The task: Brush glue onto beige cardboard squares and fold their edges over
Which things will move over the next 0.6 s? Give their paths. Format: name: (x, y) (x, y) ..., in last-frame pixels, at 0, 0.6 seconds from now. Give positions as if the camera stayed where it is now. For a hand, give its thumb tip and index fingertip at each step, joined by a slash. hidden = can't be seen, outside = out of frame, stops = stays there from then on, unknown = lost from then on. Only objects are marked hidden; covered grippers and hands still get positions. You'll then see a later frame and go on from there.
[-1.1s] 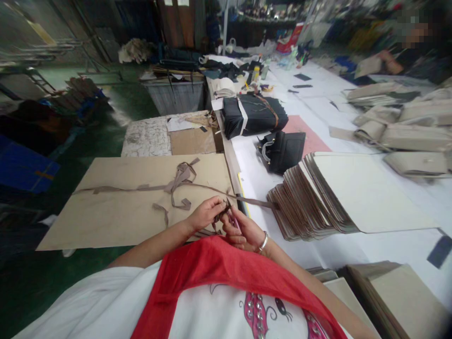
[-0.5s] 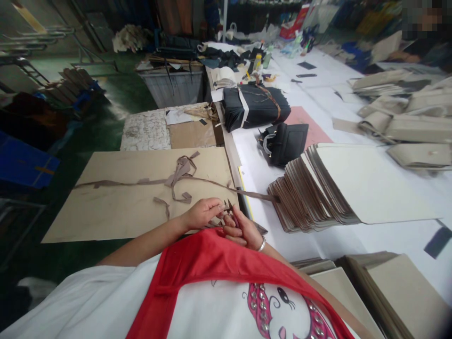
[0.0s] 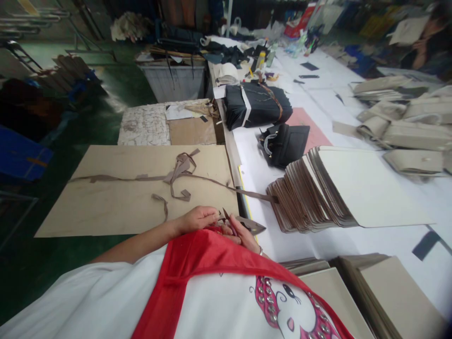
small thread snips: (230, 221) (258, 221)
knotted taupe fabric strip: (226, 222) (214, 222)
left hand: (219, 217)/(211, 225) (189, 211)/(183, 220)
right hand: (231, 215)/(231, 234) (263, 210)/(260, 228)

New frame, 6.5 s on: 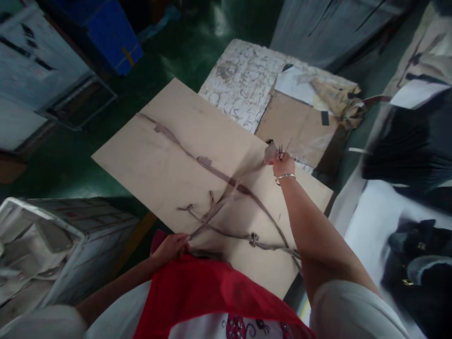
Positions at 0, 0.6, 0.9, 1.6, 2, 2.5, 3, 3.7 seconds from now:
small thread snips: (281, 153) (213, 279) (248, 284) (211, 289) (223, 258) (272, 273) (227, 246) (236, 272)
wide taupe fabric strip: (232, 191) (235, 214) (237, 207) (242, 208) (242, 216) (237, 211) (240, 212) (245, 216)
knotted taupe fabric strip: (251, 240) (251, 240) (250, 243) (251, 241) (250, 237) (259, 251) stops
right hand: (273, 158)/(272, 159) (198, 292)/(199, 284) (233, 286)/(230, 284) (205, 294)/(205, 295) (220, 268)/(221, 251) (270, 276)/(269, 269) (228, 251)/(227, 246) (245, 262)/(230, 273)

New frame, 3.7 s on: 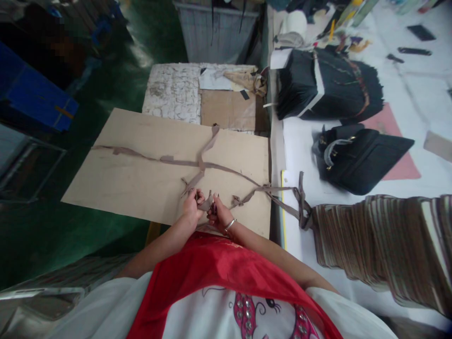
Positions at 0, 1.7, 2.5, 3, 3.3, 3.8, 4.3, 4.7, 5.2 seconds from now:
small thread snips: (213, 204) (242, 191) (247, 183) (237, 188) (234, 200) (237, 198) (250, 182) (246, 181) (250, 181)
knotted taupe fabric strip: (237, 201) (240, 183) (236, 187) (229, 186) (228, 190) (228, 184) (230, 184) (233, 187) (233, 189)
right hand: (215, 194)/(210, 209) (231, 191)/(235, 203) (242, 183)/(241, 188) (236, 190)/(230, 188) (234, 195)/(225, 190) (232, 199)/(226, 194) (235, 181)/(238, 186) (234, 185)/(237, 188) (240, 178)/(239, 183)

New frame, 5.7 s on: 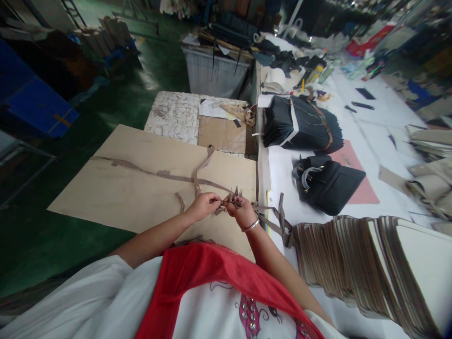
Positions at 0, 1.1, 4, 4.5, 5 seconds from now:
small thread snips: (235, 197) (235, 205) (234, 70) (221, 124) (209, 174)
wide taupe fabric strip: (196, 178) (196, 178) (209, 158) (194, 169) (179, 179)
knotted taupe fabric strip: (222, 204) (218, 202) hidden hidden (200, 224)
left hand: (220, 202)/(222, 204) (216, 191)/(213, 194) unknown
right hand: (225, 203)/(225, 203) (224, 205)/(225, 201) (223, 77)/(228, 69) unknown

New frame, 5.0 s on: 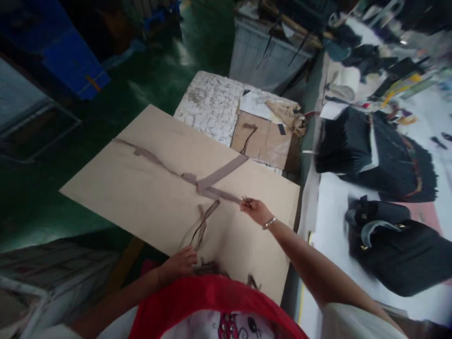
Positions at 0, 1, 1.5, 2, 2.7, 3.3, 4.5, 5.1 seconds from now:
small thread snips: (247, 202) outside outside outside outside outside outside outside
knotted taupe fabric strip: (226, 274) outside outside outside outside outside outside outside
right hand: (241, 205)/(241, 206) outside outside outside outside outside outside outside

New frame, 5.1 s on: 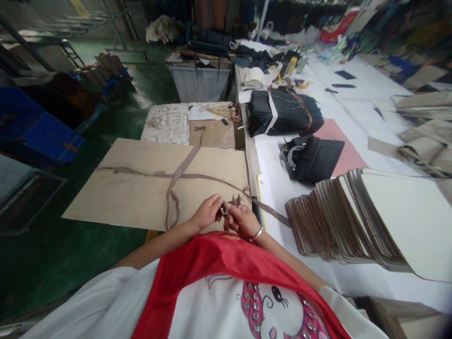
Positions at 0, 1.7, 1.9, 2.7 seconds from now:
small thread snips: (235, 204) (235, 206) (227, 207) (219, 192)
wide taupe fabric strip: (177, 175) hidden (174, 180) (166, 171)
knotted taupe fabric strip: (226, 213) (231, 217) (226, 217) (210, 201)
right hand: (226, 202)/(231, 219) (230, 210)/(236, 215) (221, 212)/(227, 214) (212, 194)/(219, 205)

